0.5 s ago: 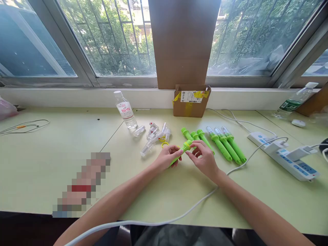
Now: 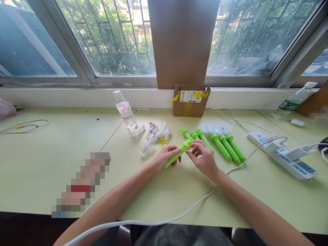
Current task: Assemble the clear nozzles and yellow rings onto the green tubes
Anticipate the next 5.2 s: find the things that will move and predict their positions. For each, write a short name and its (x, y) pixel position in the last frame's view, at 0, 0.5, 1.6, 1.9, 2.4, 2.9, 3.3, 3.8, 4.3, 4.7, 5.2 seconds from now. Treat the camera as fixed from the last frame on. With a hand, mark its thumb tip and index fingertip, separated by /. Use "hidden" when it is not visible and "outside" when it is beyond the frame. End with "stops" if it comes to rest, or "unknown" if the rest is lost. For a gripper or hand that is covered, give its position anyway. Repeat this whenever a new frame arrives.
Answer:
left hand: (182, 149)/(182, 155) (186, 157)/(182, 153) (184, 152)/(183, 156) (181, 150)/(182, 157) (184, 156)/(178, 152) (184, 153)/(180, 153) (184, 152)/(180, 153) (183, 150)/(181, 154) (184, 153)/(181, 154) (185, 155)/(180, 155) (183, 151)/(181, 155)

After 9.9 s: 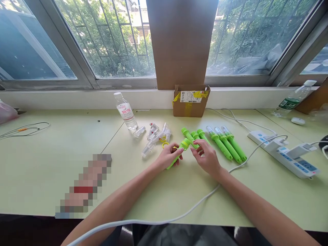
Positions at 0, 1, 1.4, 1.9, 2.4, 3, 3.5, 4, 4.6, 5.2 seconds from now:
green tube: (178, 153) (168, 139) (163, 137) (174, 144) (173, 139) (174, 141) (176, 145) (175, 147) stops
yellow ring: (184, 145) (169, 136) (165, 135) (174, 144) (173, 139) (173, 141) (176, 145) (175, 147) stops
left hand: (186, 149)/(182, 151) (176, 142)/(172, 143) (166, 141)/(163, 140) (169, 149)/(170, 144) (169, 144)/(169, 140) (167, 144)/(169, 141) (169, 148)/(171, 144) (166, 149)/(171, 143) (166, 151)/(173, 147) (169, 151)/(175, 145)
right hand: (193, 149)/(194, 146) (192, 150)/(191, 145) (192, 151)/(191, 146) (191, 151)/(190, 146) (191, 151)/(189, 147) (192, 150)/(194, 159) (194, 150)/(202, 163) (191, 152)/(199, 162) stops

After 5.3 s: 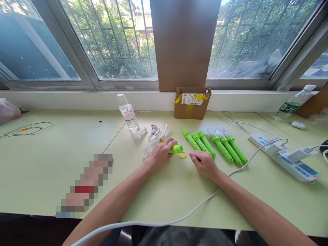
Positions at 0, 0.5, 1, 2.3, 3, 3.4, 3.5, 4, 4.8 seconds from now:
green tube: (175, 149) (178, 154) (181, 156) (181, 157) (182, 158) (176, 152) (173, 149) (173, 148) (176, 154)
clear nozzle with red button: hidden (182, 147) (185, 151) (187, 152) (188, 154) (188, 151) (188, 151) (188, 151) (189, 155)
yellow ring: (175, 149) (179, 154) (182, 156) (181, 157) (182, 158) (176, 152) (174, 149) (174, 149) (178, 154)
left hand: (170, 151)/(176, 145) (172, 155)/(179, 147) (174, 153)/(182, 149) (175, 153)/(182, 150) (175, 153)/(181, 151) (170, 149)/(175, 146) (169, 148)/(174, 146) (168, 147)/(172, 145) (171, 154)/(176, 151)
right hand: (191, 155)/(200, 163) (191, 154)/(195, 161) (190, 156)/(187, 149) (191, 156)/(191, 153) (191, 160)/(192, 158) (191, 158)/(193, 156) (191, 158)/(193, 156) (191, 158)/(195, 155) (191, 156)/(190, 155)

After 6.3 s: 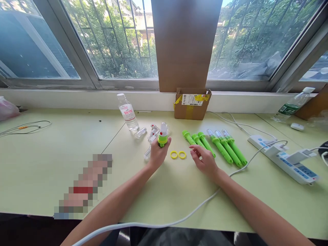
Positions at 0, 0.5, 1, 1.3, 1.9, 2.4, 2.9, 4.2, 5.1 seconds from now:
green tube: (162, 141) (164, 142) (165, 143) (165, 143) (166, 144) (164, 144) (165, 143) (173, 148) (175, 148)
clear nozzle with red button: (163, 129) (165, 131) (167, 132) (167, 132) (168, 133) (167, 132) (166, 132) (180, 140) (183, 141)
clear plastic cap: hidden hidden hidden hidden hidden hidden (177, 125) (189, 133) (189, 136)
yellow ring: (162, 139) (164, 140) (165, 141) (165, 141) (166, 142) (165, 142) (165, 141) (175, 146) (177, 146)
left hand: (171, 140)/(169, 144) (172, 140)/(168, 147) (172, 141)/(169, 147) (173, 141)/(170, 146) (173, 142)/(170, 147) (172, 141)/(169, 148) (173, 141)/(169, 147) (179, 150)/(174, 151) (179, 154)/(178, 144)
right hand: (192, 152)/(189, 149) (185, 141)/(182, 138) (172, 140)/(165, 133) (173, 136)/(171, 133) (175, 131)/(173, 128) (170, 141)/(170, 138) (174, 129)/(177, 125) (186, 140)/(183, 134) (182, 138)/(185, 138)

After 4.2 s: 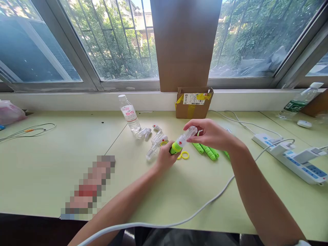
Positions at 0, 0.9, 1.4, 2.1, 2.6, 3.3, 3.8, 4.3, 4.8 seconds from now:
green tube: (175, 148) (177, 148) (177, 145) (173, 141) (173, 141) (172, 141) (174, 141) (171, 146) (172, 150)
clear nozzle with red button: (182, 140) (185, 141) (188, 142) (187, 138) (186, 137) (184, 136) (186, 139) (181, 143) (182, 148)
clear plastic cap: (191, 133) (191, 135) (191, 142) (191, 137) (191, 135) (190, 134) (190, 139) (183, 143) (184, 148)
yellow ring: (177, 146) (179, 146) (181, 144) (177, 140) (176, 140) (175, 139) (176, 141) (174, 145) (176, 149)
left hand: (181, 150)/(176, 151) (181, 154)/(180, 143) (177, 148)/(178, 141) (174, 145)/(173, 139) (174, 145)/(172, 139) (173, 144)/(171, 138) (174, 145)/(173, 139) (170, 147)/(167, 147) (167, 151)/(165, 155)
right hand: (189, 140)/(185, 133) (184, 138)/(187, 137) (184, 136)/(186, 135) (189, 131)/(190, 137) (191, 140)/(187, 131) (188, 136)/(185, 131) (189, 138)/(188, 141) (188, 140)/(184, 142) (190, 145)/(188, 147)

